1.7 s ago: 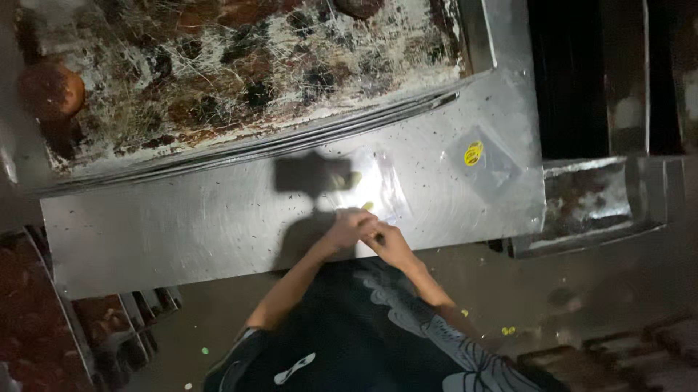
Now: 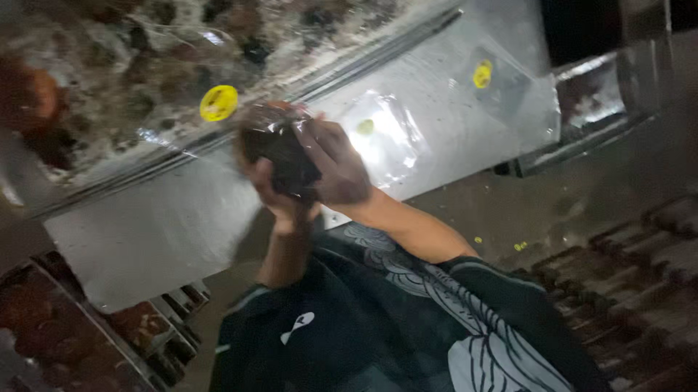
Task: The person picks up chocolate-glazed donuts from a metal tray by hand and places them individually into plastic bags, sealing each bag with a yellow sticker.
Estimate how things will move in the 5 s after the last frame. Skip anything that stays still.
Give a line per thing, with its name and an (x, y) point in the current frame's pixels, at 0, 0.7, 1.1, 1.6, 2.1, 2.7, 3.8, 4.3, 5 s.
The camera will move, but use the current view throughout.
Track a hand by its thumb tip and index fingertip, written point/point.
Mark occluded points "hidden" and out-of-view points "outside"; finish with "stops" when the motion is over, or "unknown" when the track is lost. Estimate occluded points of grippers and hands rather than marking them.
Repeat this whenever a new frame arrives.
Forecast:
metal tray of chocolate donuts: (49, 340) (49, 340) (49, 340) (49, 340) (49, 340) (49, 340) (49, 340) (49, 340) outside
brown glazed donut: (27, 100) (27, 100) (27, 100) (27, 100) (27, 100) (124, 208) hidden hidden hidden
clear bag with yellow sticker: hidden (407, 144) (408, 148) (174, 207) (63, 309) (107, 337) hidden hidden hidden
left hand: (258, 164)/(252, 114) (400, 165)/(402, 164) (427, 168)/(424, 167) (189, 209)/(196, 195) (69, 316)/(42, 308) (120, 314)/(99, 309) (234, 336)/(234, 320) outside outside
right hand: (296, 183)/(303, 134) (411, 162)/(400, 156) (429, 170)/(430, 165) (225, 199)/(209, 194) (75, 67)/(53, 27) (156, 207)/(97, 185) (200, 238)/(201, 246) (232, 323)/(238, 308) (157, 348)/(156, 346)

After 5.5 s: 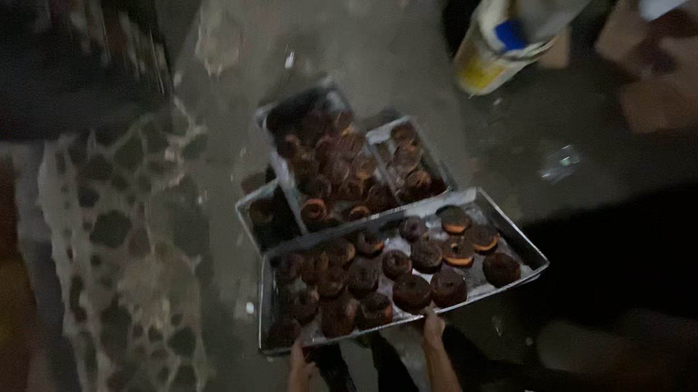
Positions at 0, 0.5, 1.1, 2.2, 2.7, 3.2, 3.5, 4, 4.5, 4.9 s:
metal tray of chocolate donuts: (393, 272) outside outside outside stops
chocolate-glazed donut: (502, 268) (628, 378) outside outside stops
chocolate-glazed donut: (481, 237) (614, 311) outside hidden hidden hidden hidden hidden hidden outside
chocolate-glazed donut: hidden (428, 348) outside hidden hidden hidden hidden outside stops
chocolate-glazed donut: hidden (472, 354) outside hidden hidden hidden hidden outside stops
chocolate-glazed donut: hidden (391, 270) outside hidden hidden hidden hidden hidden hidden hidden
chocolate-glazed donut: hidden (339, 298) outside hidden hidden hidden hidden hidden hidden hidden
chocolate-glazed donut: hidden (362, 292) outside hidden hidden hidden hidden hidden hidden hidden
chocolate-glazed donut: (458, 250) (555, 314) outside hidden hidden hidden hidden outside stops
chocolate-glazed donut: (448, 286) (525, 368) outside hidden outside stops
left hand: (299, 330)/(303, 345) (328, 382)/outside outside outside outside outside outside outside outside outside
right hand: (420, 297)/(417, 305) outside outside outside outside outside outside outside outside outside

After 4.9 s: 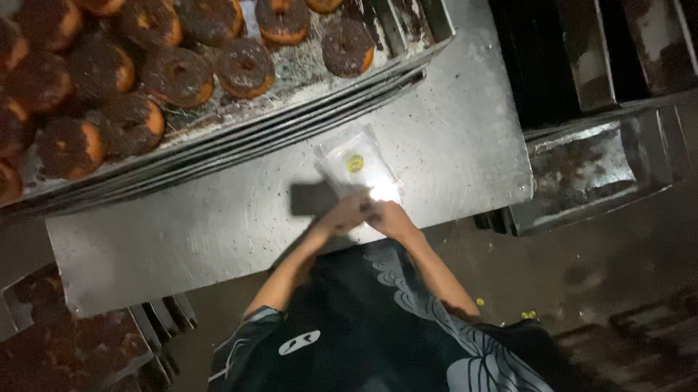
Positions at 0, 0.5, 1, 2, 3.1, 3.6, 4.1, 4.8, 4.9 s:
chocolate-glazed donut: (347, 48) (347, 48) (347, 48) (216, 136) hidden hidden hidden hidden hidden
chocolate-glazed donut: (324, 4) (324, 4) (324, 4) (324, 4) (324, 4) (324, 4) (268, 46) (330, 96) outside
clear bag with yellow sticker: (358, 174) (353, 179) (179, 168) (196, 130) hidden hidden hidden hidden hidden
clear bag with yellow sticker: hidden hidden hidden hidden (381, 162) (194, 154) (41, 189) (332, 108) outside
left hand: (379, 210)/(373, 199) (387, 200)/(387, 199) (179, 170)/(173, 154) (231, 159)/(241, 116) (407, 184)/(401, 182) (205, 154)/(219, 160) (64, 191)/(50, 172) (363, 179)/(355, 162) (378, 189)/(370, 169)
right hand: (366, 220)/(363, 207) (387, 193)/(385, 185) (297, 52)/(340, 8) (260, 183)/(252, 135) (408, 191)/(403, 179) (311, 73)/(305, 32) (277, 78)/(284, 44) (343, 72)/(341, 70) (332, 12)/outside

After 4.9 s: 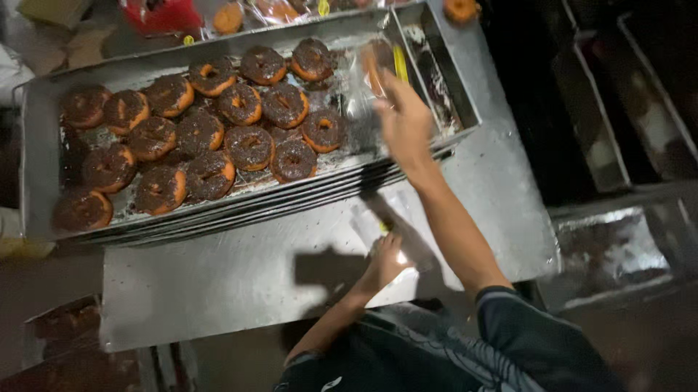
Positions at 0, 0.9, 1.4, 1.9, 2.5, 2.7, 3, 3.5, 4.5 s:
chocolate-glazed donut: (153, 137) (153, 137) (153, 137) (190, 133) (248, 234) (344, 186) hidden hidden hidden
chocolate-glazed donut: (201, 131) (201, 131) (201, 131) (201, 131) (201, 131) (201, 131) (201, 131) (201, 131) (158, 196)
clear bag with yellow sticker: (388, 234) (357, 219) (108, 313) (76, 319) (234, 223) (334, 199) hidden hidden hidden
clear bag with yellow sticker: hidden hidden hidden hidden hidden hidden (367, 237) (382, 241) (63, 293)
left hand: (408, 260)/(400, 241) (396, 234)/(393, 231) (126, 310)/(122, 309) (65, 326)/(73, 306) (259, 255)/(259, 238) (374, 278)/(373, 266) (413, 264)/(411, 262) (410, 266)/(405, 265) (58, 296)/(79, 272)
right hand: (380, 121)/(385, 104) (381, 218)/(370, 215) (145, 182)/(120, 150) (162, 168)/(166, 126) (267, 247)/(279, 221) (343, 175)/(338, 168) (388, 255)/(387, 245) (418, 273)/(420, 274) (165, 204)/(148, 184)

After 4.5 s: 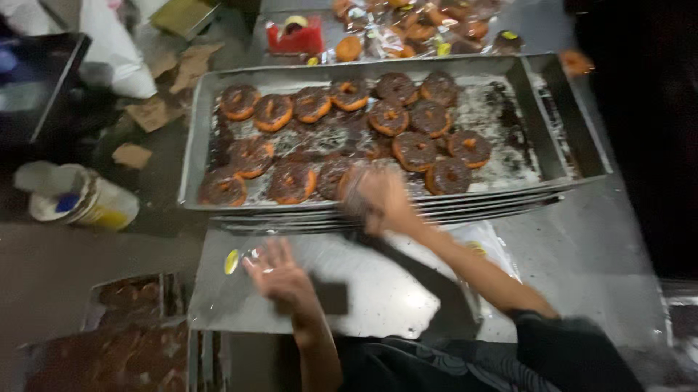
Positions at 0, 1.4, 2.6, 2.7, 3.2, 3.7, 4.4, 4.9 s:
chocolate-glazed donut: (312, 105) (312, 105) (326, 115) (352, 114) (378, 243) hidden hidden hidden
clear bag with yellow sticker: hidden (527, 273) (186, 318) (170, 323) (358, 229) hidden hidden hidden
clear bag with yellow sticker: hidden hidden hidden hidden hidden (480, 281) (481, 288) (249, 302)
left hand: (254, 263)/(256, 245) (538, 293)/(528, 289) (199, 325)/(186, 312) (192, 314)/(178, 300) (376, 253)/(365, 224) (503, 315)/(501, 301) (520, 304)/(519, 300) (256, 298)/(258, 288)
right hand: (365, 199)/(361, 178) (541, 292)/(535, 290) (328, 131)/(331, 95) (357, 149)/(366, 106) (390, 269)/(400, 244) (497, 198)/(503, 176) (504, 316)/(499, 301) (320, 186)/(319, 155)

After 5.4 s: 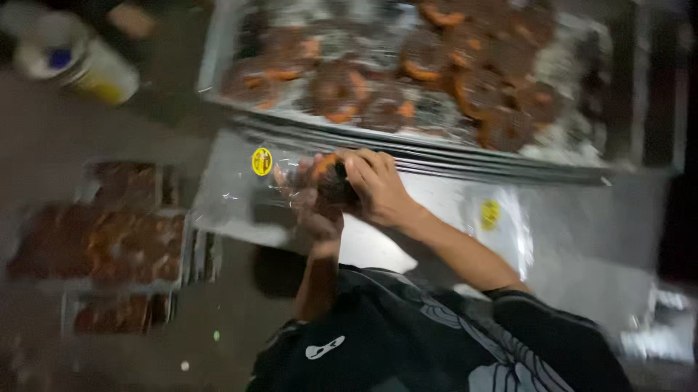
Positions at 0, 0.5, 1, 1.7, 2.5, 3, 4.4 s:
chocolate-glazed donut: (333, 180) (479, 181) hidden hidden hidden hidden hidden
chocolate-glazed donut: (538, 105) (538, 105) (538, 105) (538, 105) (425, 182) (529, 182) hidden
chocolate-glazed donut: (506, 130) (506, 130) (506, 130) (506, 130) (506, 130) (506, 130) (489, 116)
clear bag with yellow sticker: (284, 174) (479, 172) hidden hidden hidden hidden hidden
clear bag with yellow sticker: hidden hidden (511, 232) (535, 177) (397, 158) (550, 189) hidden
clear bag with yellow sticker: hidden hidden hidden hidden (534, 213) (529, 236) (403, 171)
left hand: (296, 195)/(276, 169) (496, 229)/(493, 217) (512, 250)/(508, 251) (520, 213)/(513, 191) (393, 183)/(400, 155) (521, 263)/(518, 245) (398, 182)/(400, 174)
right hand: (353, 193)/(361, 151) (509, 206)/(527, 195) (533, 270)/(528, 261) (569, 211)/(530, 192) (441, 208)/(454, 182) (584, 179)/(580, 172) (505, 139)/(514, 122)

